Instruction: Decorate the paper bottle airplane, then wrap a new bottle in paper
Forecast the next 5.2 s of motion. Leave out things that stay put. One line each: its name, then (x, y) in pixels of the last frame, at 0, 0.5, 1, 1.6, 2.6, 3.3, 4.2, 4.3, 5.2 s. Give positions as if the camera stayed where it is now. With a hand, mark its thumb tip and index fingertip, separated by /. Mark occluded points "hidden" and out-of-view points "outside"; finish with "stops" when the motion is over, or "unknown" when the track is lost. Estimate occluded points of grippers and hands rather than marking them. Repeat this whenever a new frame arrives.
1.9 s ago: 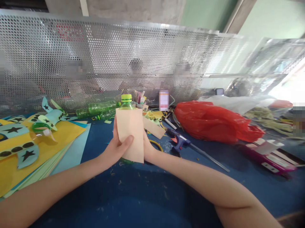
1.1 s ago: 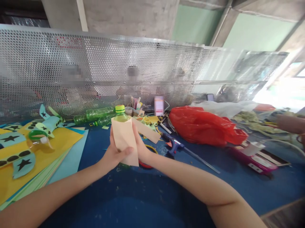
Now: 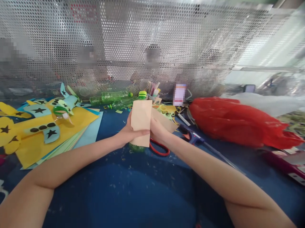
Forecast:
green plastic bottle: (140, 122) (137, 116) (136, 116) (137, 115) (136, 114) (134, 117) (131, 116) (131, 116) (133, 119)
beige paper sheet: (141, 123) (138, 117) (137, 117) (137, 117) (136, 120) (136, 123) (133, 121) (133, 121) (135, 125)
left hand: (151, 131)/(134, 109) (146, 125)/(130, 106) (145, 126)/(126, 104) (143, 125)/(133, 106) (142, 128)/(132, 108) (142, 120)/(138, 109) (138, 116)/(138, 111) (137, 116)/(138, 112) (141, 119)/(139, 110)
right hand: (142, 110)/(135, 112) (148, 103)/(142, 104) (142, 110)/(145, 115) (142, 110)/(147, 114) (141, 113)/(146, 117) (141, 115)/(145, 117) (138, 116)/(136, 116) (138, 117)/(135, 117) (140, 122)/(133, 114)

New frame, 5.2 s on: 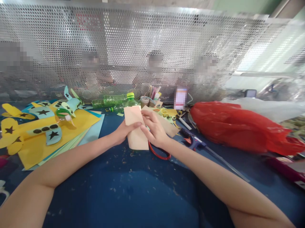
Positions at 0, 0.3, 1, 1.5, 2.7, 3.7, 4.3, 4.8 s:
green plastic bottle: (134, 122) (134, 122) (133, 121) (127, 117) (148, 112) (146, 114) (146, 114) (139, 117)
beige paper sheet: (136, 128) (137, 128) (135, 126) (128, 120) (145, 114) (143, 115) (143, 115) (138, 118)
left hand: (142, 122)/(141, 113) (144, 122)/(141, 111) (140, 121)/(138, 116) (132, 114)/(131, 114) (146, 128)/(139, 108) (139, 120)/(140, 111) (136, 121)/(138, 107) (128, 127)/(132, 117)
right hand: (141, 126)/(134, 117) (143, 117)/(143, 120) (139, 117)/(142, 121) (134, 124)/(139, 125) (150, 106)/(147, 110) (150, 108)/(148, 110) (150, 109)/(148, 110) (145, 114)/(142, 118)

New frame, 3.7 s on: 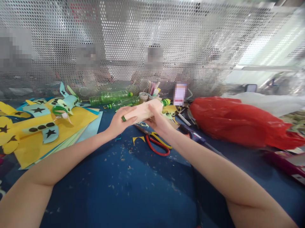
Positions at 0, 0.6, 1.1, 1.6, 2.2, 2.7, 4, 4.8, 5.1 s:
green plastic bottle: (144, 111) (144, 111) (137, 113) (126, 116) (134, 127) (138, 140) stops
beige paper sheet: (142, 111) (142, 112) (136, 115) (125, 117) (132, 127) (136, 140) stops
red and yellow scissors: (156, 141) (156, 141) (156, 141) (154, 140) (158, 130) (159, 126) stops
left hand: (137, 117)/(138, 108) (134, 118)/(136, 103) (127, 124)/(131, 113) (118, 123)/(120, 115) (122, 136)/(129, 127) (123, 144)/(134, 137) (128, 136)/(134, 131) (126, 140)/(134, 131) (126, 139)/(134, 131)
right hand: (149, 104)/(147, 107) (149, 105)/(147, 106) (144, 110)/(141, 115) (152, 139)/(150, 131) (151, 135)/(153, 122) (146, 147)/(143, 131) (145, 136)/(140, 131) stops

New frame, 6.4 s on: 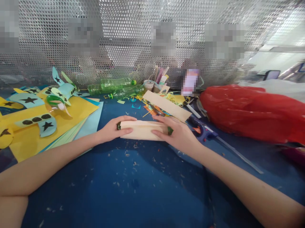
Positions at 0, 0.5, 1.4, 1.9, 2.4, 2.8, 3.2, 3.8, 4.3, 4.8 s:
left hand: (132, 130)/(136, 121) (133, 130)/(137, 124) (131, 133)/(137, 124) (136, 123)/(138, 119) (137, 123)/(139, 119) (136, 122)/(138, 119) (136, 123)/(138, 120) (134, 125)/(139, 121) (135, 121)/(138, 119) (134, 124)/(138, 121)
right hand: (154, 130)/(152, 118) (156, 130)/(152, 121) (158, 132)/(152, 125) (157, 130)/(153, 121) (157, 128)/(153, 119) (156, 128)/(152, 119) (152, 126)/(157, 115) (153, 124)/(151, 122) (153, 124)/(150, 122) (154, 126)/(148, 123)

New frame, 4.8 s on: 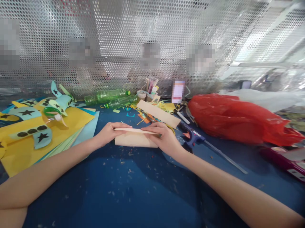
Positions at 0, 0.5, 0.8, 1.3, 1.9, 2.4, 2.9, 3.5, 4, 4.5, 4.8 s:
green plastic bottle: (139, 137) (138, 138) (138, 138) (139, 137) (141, 136) (139, 132) (133, 118) (132, 122) stops
beige paper sheet: (137, 137) (137, 139) (136, 139) (137, 138) (137, 136) (136, 132) (131, 118) (129, 124) stops
blue hot glue gun: (193, 136) (193, 136) (193, 136) (193, 136) (193, 136) (194, 136) (203, 124) (146, 128) (145, 126) (158, 121) (150, 124)
left hand: (128, 132)/(132, 129) (129, 133)/(133, 131) (129, 133)/(133, 133) (126, 142)/(133, 123) (126, 138)/(132, 129) (126, 135)/(129, 125) (123, 125)/(122, 116) (125, 129)/(126, 120) stops
right hand: (147, 133)/(141, 130) (146, 133)/(141, 130) (146, 135)/(140, 133) (146, 133)/(141, 132) (171, 125)/(176, 124) (188, 135)/(201, 149) (191, 125)/(192, 125) (140, 132)/(145, 140) (140, 129)/(146, 138) (153, 121)/(160, 131) (144, 126)/(146, 130)

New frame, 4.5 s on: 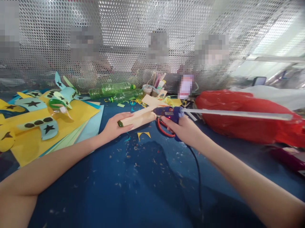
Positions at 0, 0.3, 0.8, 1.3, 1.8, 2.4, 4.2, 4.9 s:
blue hot glue gun: (170, 116) (161, 119) (145, 124) (153, 123) (174, 117) (165, 118) hidden hidden
right hand: (161, 117)/(168, 126) (152, 121)/(154, 126) (138, 128)/(149, 139) (145, 127)/(153, 135) (165, 119)/(174, 132) (154, 120)/(163, 132) unknown

